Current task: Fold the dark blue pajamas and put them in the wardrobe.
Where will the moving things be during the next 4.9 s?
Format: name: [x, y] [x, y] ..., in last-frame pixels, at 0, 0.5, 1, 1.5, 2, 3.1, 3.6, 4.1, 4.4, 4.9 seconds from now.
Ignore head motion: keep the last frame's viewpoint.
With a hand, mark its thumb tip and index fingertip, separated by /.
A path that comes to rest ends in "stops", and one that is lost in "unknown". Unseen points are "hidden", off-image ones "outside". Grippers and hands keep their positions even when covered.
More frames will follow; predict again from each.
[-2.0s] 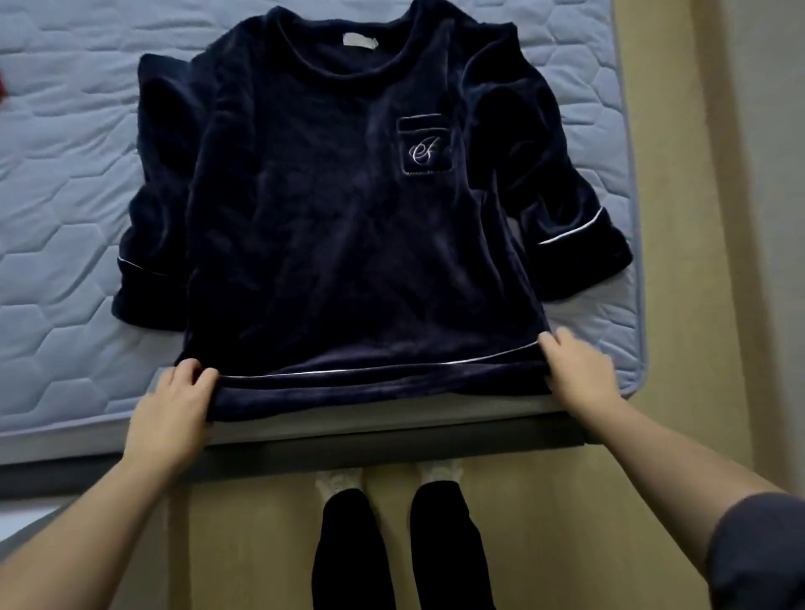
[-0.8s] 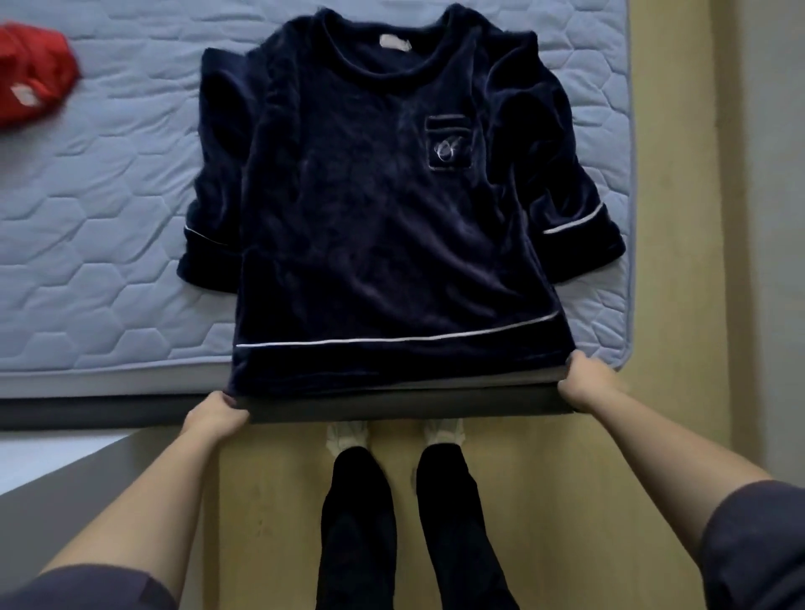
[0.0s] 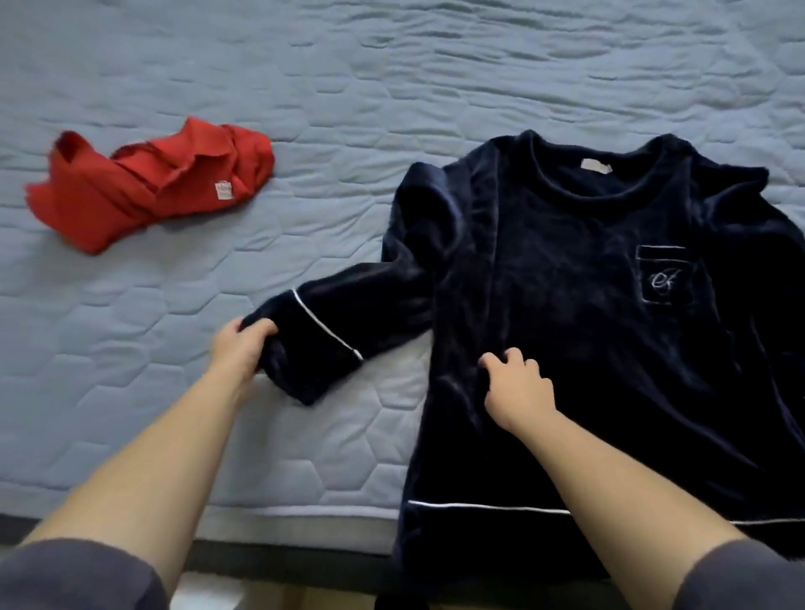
dark blue pajama top: [597, 346] [545, 332] [534, 317] [527, 317] [540, 319] [610, 369] [605, 367] [601, 362] [604, 365] [619, 368]
left hand: [283, 330]/[282, 324] [110, 261]/[47, 266] [105, 283]/[84, 281] [93, 282]/[87, 266] [219, 226]/[209, 207] [421, 503]/[403, 515] [444, 510]/[424, 481] [546, 598]/[532, 563] [608, 570]/[597, 530] outside
right hand: [497, 392]/[484, 358] [401, 317]/[398, 274] [372, 269]/[377, 223] [373, 292]/[363, 245] [372, 259]/[378, 248] [741, 418]/[729, 414] [746, 436]/[746, 423] outside outside outside

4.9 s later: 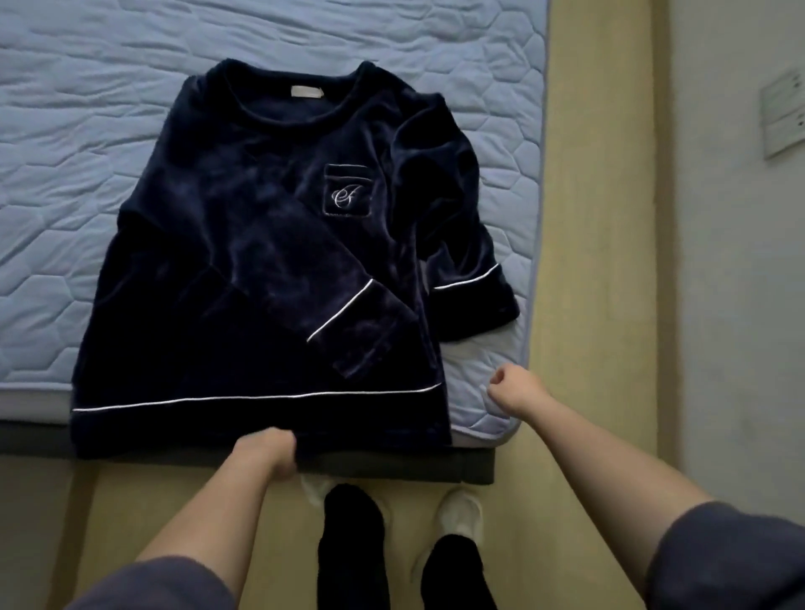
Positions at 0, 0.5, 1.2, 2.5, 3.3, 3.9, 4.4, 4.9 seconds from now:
dark blue pajama top: [277, 264] [273, 260] [363, 153] [377, 183] [311, 204] [268, 260] [292, 262] [302, 261]
left hand: [289, 454]/[287, 462] [367, 304]/[373, 309] [490, 139]/[475, 116] [523, 225]/[519, 182] [367, 149]/[371, 117] [373, 254]/[378, 251] [427, 190]/[433, 205] [395, 223]/[406, 222]
right hand: [492, 383]/[492, 386] [482, 255]/[507, 245] [692, 129]/[701, 130] [693, 167]/[690, 175] [445, 95]/[413, 115] [412, 162]/[404, 162] [397, 101]/[410, 102] [396, 119]/[376, 96]

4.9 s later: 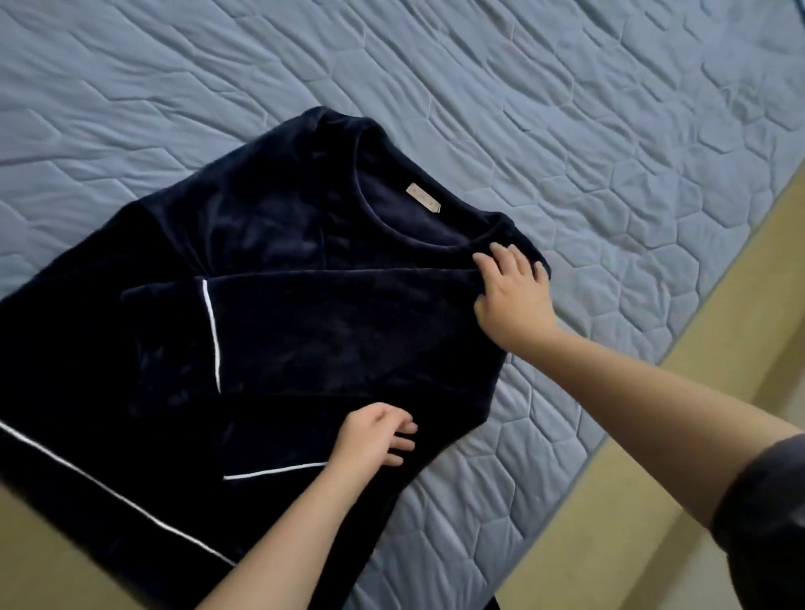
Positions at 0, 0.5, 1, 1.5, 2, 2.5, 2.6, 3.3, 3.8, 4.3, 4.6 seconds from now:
left hand: [402, 410]/[415, 417] [149, 371]/[158, 371] [133, 361]/[141, 368] [177, 307]/[197, 306] [127, 319]/[136, 287] [97, 443]/[133, 381] [64, 464]/[95, 399] [74, 452]/[130, 407] outside/[42, 409] [210, 327]/[223, 279] [285, 302]/[280, 274]
right hand: [485, 294]/[482, 253] [328, 411]/[326, 360] [324, 402]/[348, 362] [287, 457]/[309, 466] [336, 511]/[361, 493] [256, 530]/[278, 475] [247, 556]/[277, 496] outside/[240, 540] outside [378, 450]/[418, 394] [478, 422]/[496, 394]

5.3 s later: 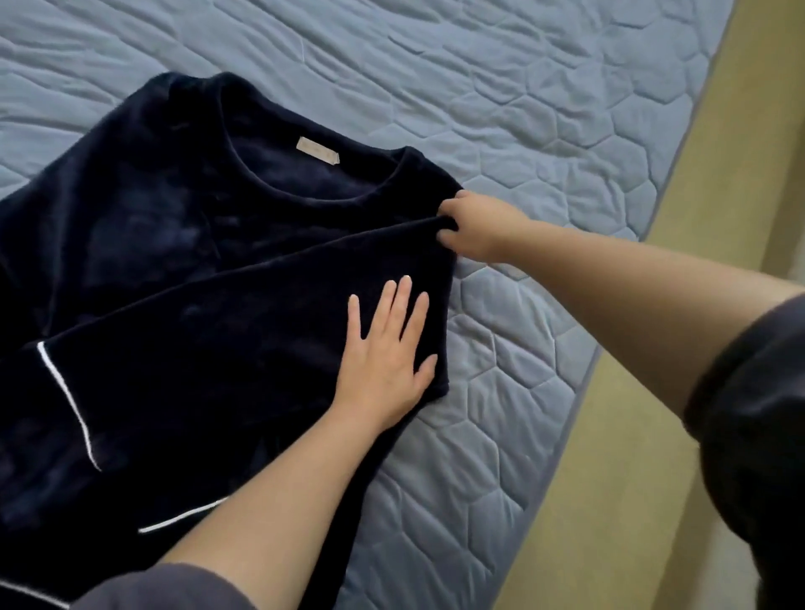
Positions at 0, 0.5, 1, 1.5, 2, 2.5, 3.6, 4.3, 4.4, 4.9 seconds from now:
dark blue pajama top: [208, 377] [208, 371] [208, 371] [208, 371] [187, 373] [185, 366] outside [194, 344] [195, 340] [102, 508]
left hand: [431, 355]/[414, 296] [313, 334]/[288, 281] [142, 382]/[105, 330] outside outside outside outside outside outside outside
right hand: [440, 230]/[438, 218] [370, 285]/[375, 227] [360, 320]/[384, 275] [283, 539]/[321, 487] outside outside outside [292, 509]/[332, 505] [283, 514]/[312, 509] outside

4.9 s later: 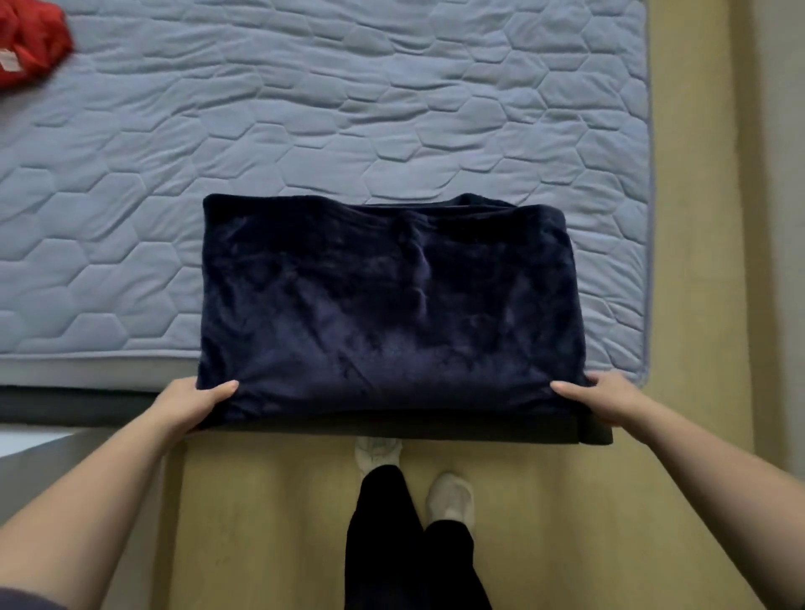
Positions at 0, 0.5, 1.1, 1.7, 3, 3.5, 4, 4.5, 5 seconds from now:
dark blue pajama top: [392, 312] [402, 312] [396, 308] [398, 303] [389, 293] [389, 293] [389, 293] [379, 294] outside
left hand: [237, 385]/[223, 390] [328, 246]/[323, 211] [313, 188]/[310, 200] [315, 190]/[302, 178] [354, 296]/[331, 255] [310, 364]/[296, 327] [354, 374]/[345, 394] [374, 360]/[383, 357] outside
right hand: [549, 382]/[563, 389] [490, 247]/[495, 211] [489, 197]/[492, 189] [506, 196]/[513, 183] [443, 291]/[454, 246] [479, 359]/[478, 319] [424, 244]/[419, 214] [371, 229]/[392, 217] outside

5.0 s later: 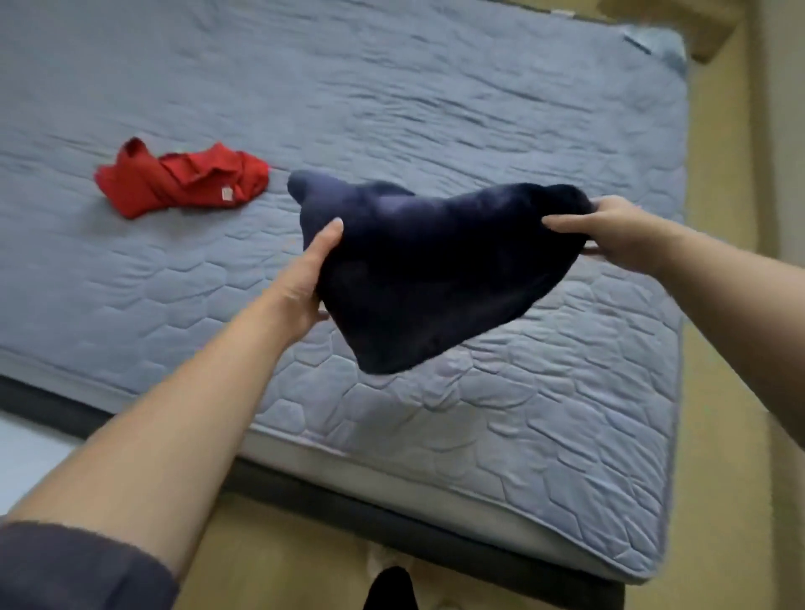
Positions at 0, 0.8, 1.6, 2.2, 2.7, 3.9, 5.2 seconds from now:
dark blue pajama top: [434, 262] [454, 426] [444, 375] [434, 387] [438, 377] [433, 392] hidden
left hand: [348, 234]/[364, 248] [399, 458]/[385, 442] [363, 327]/[363, 331] [342, 353]/[363, 370] [365, 418]/[355, 417] [379, 377]/[377, 386] unknown
right hand: [540, 232]/[538, 228] [513, 491]/[516, 475] [517, 345]/[517, 335] [409, 360]/[417, 320] [378, 357]/[387, 327] [495, 383]/[507, 376] unknown

